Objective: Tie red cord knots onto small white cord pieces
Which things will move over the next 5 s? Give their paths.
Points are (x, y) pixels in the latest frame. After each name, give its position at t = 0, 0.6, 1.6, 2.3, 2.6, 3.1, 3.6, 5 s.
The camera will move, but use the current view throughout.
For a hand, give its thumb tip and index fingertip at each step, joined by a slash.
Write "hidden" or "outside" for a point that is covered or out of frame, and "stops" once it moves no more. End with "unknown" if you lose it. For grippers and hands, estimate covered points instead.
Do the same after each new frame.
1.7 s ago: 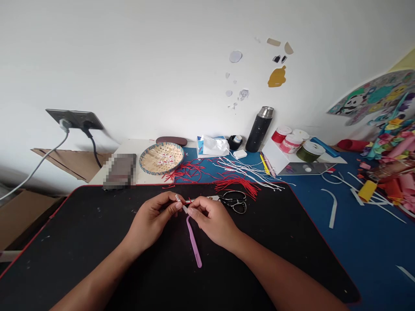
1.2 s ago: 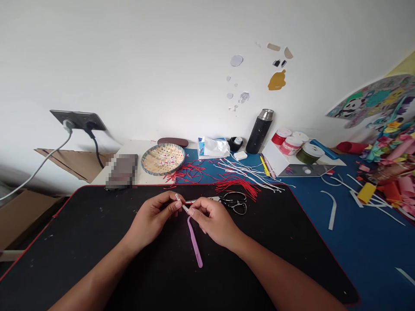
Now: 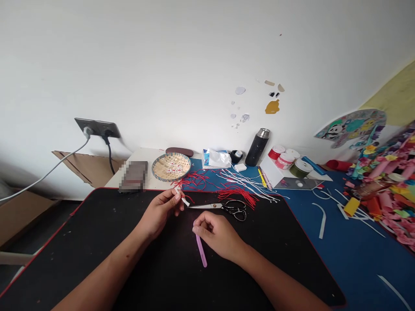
pink curved tweezers: (200, 246) (195, 240) (208, 226) (214, 218) (212, 228) (214, 233) (219, 222) (219, 203)
small white cord piece with red cord knot: (183, 198) (185, 204) (189, 210) (189, 209) (189, 208) (189, 208) (188, 206) (192, 208)
left hand: (184, 195)/(182, 200) (187, 200)/(186, 204) (193, 206)/(193, 210) (193, 206)/(193, 210) (192, 204)/(192, 208) (192, 204)/(192, 207) (190, 202)/(192, 204) (195, 203)/(197, 206)
right hand: (193, 229)/(195, 229) (199, 252)/(193, 252) (204, 222)/(204, 224) (211, 217)/(208, 217) (206, 229)/(208, 231) (207, 242)/(208, 237) (207, 226)/(208, 229) (209, 202)/(208, 207)

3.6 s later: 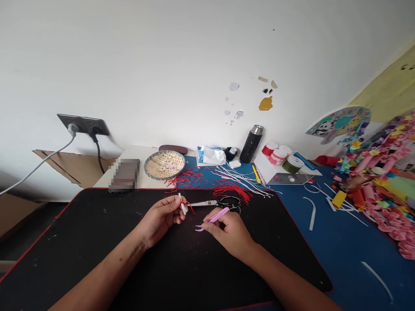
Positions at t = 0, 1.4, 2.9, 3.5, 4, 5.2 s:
pink curved tweezers: (214, 219) (214, 199) (211, 215) (211, 216) (210, 217) (203, 205)
small white cord piece with red cord knot: (182, 204) (187, 205) (191, 207) (191, 207) (191, 208) (191, 211)
left hand: (184, 200)/(186, 202) (189, 201)/(192, 203) (194, 204)/(196, 205) (193, 205)/(196, 205) (194, 204)/(196, 205) (198, 205)/(194, 216)
right hand: (202, 223)/(203, 226) (204, 199)/(202, 204) (198, 218)/(200, 212) (197, 219)/(199, 213) (197, 219)/(198, 214) (192, 207)/(199, 215)

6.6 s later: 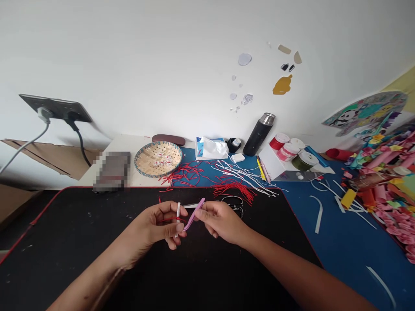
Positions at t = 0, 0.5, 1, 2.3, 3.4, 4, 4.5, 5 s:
pink curved tweezers: (195, 213) (191, 220) (189, 224) (197, 223) (192, 227) (194, 231) (199, 238) (203, 244)
small white cord piece with red cord knot: (178, 218) (175, 212) (174, 211) (171, 205) (172, 206) (172, 206) (175, 210) (178, 217)
left hand: (190, 227)/(187, 217) (185, 220)/(184, 210) (180, 210)/(182, 208) (177, 203)/(180, 201) (178, 204)/(181, 206) (178, 205)/(181, 205) (182, 209)/(183, 213) (186, 221)/(186, 220)
right hand: (193, 210)/(198, 222) (193, 222)/(189, 225) (189, 232)/(196, 241) (193, 225)/(202, 238) (188, 229)/(195, 241) (187, 231)/(193, 244) (188, 232)/(193, 248) (190, 238)/(196, 255)

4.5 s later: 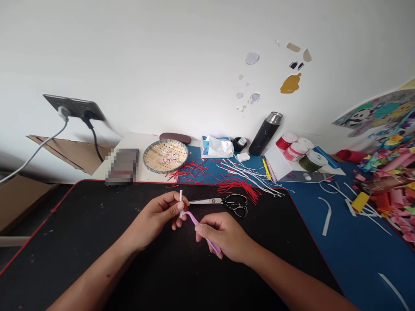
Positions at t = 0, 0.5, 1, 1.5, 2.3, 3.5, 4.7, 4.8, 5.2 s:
pink curved tweezers: (204, 232) (207, 238) (205, 234) (203, 227) (204, 215) (203, 209) (195, 216) (194, 218) (197, 231)
small white cord piece with red cord knot: (181, 204) (183, 211) (182, 207) (183, 206) (187, 210) (191, 220) (186, 215) (184, 214) (183, 209)
left hand: (188, 203)/(188, 207) (191, 215)/(191, 215) (191, 212)/(190, 210) (192, 211)/(191, 209) (194, 209)/(195, 216) (199, 224)/(196, 222) (196, 218)/(191, 216) (194, 215)/(190, 213) (189, 206)/(188, 209)
right hand: (193, 225)/(197, 241) (194, 231)/(200, 248) (198, 217)/(192, 238) (195, 230)/(191, 215) (196, 218)/(189, 221) (194, 212)/(197, 222) (195, 218)/(191, 211) (194, 219)/(189, 219) (191, 223)/(193, 234)

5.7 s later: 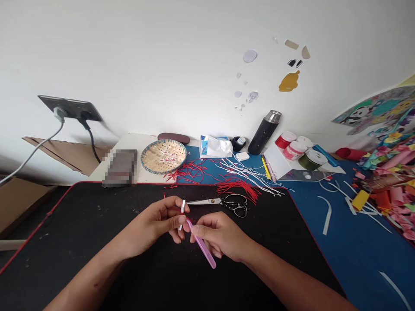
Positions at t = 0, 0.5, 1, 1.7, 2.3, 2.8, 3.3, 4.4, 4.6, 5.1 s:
pink curved tweezers: (201, 243) (202, 244) (199, 233) (194, 229) (194, 193) (195, 193) (195, 195) (204, 203) (210, 198) (204, 205)
small white cord piece with red cord knot: (182, 214) (184, 214) (182, 211) (185, 212) (185, 210) (186, 212) (187, 214) (187, 216) (184, 212) (181, 205)
left hand: (192, 216)/(189, 215) (193, 215)/(189, 217) (191, 210)/(187, 213) (193, 211)/(189, 215) (193, 206)/(190, 212) (192, 210)/(193, 214) (193, 211)/(192, 218) (197, 216)/(190, 220) (195, 212)/(189, 214) (188, 204)/(185, 205)
right hand: (189, 228)/(192, 242) (190, 224)/(192, 242) (193, 218)/(191, 230) (191, 230)/(185, 220) (189, 200)/(190, 206) (190, 197)/(192, 206) (189, 201)/(193, 208) (195, 209)/(195, 213) (201, 203)/(202, 207) (198, 207)/(195, 211)

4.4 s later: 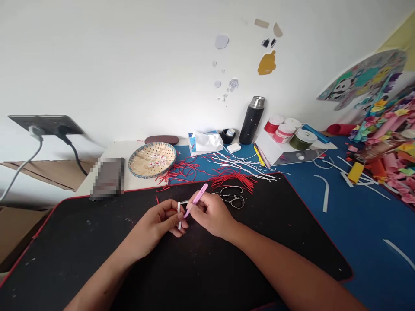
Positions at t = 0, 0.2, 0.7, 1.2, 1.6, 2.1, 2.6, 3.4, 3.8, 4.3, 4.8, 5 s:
pink curved tweezers: (196, 200) (202, 194) (197, 202) (192, 218) (185, 220) (184, 228) stops
small white cord piece with red cord knot: (179, 215) (176, 212) (172, 206) (167, 203) (163, 199) (175, 205) (184, 206) (187, 207) (187, 205) (187, 206) (188, 208) (189, 210)
left hand: (189, 214)/(184, 219) (187, 209)/(182, 214) (179, 203)/(177, 205) (174, 199)/(172, 201) (165, 194)/(163, 197) (179, 204)/(174, 206) (184, 211)/(181, 209) (187, 213)/(192, 206) (187, 209)/(186, 209) (187, 209)/(186, 211) (188, 211)/(186, 215) (188, 211)/(186, 216)
right hand: (188, 208)/(190, 211) (194, 200)/(196, 204) (191, 205)/(189, 209) (188, 217)/(179, 213) (189, 218)/(174, 212) (183, 216)/(179, 210) (189, 205)/(186, 210) (190, 203)/(190, 211) (190, 203)/(190, 211) (188, 205)/(187, 205) (187, 209)/(188, 211) (187, 210)/(188, 214)

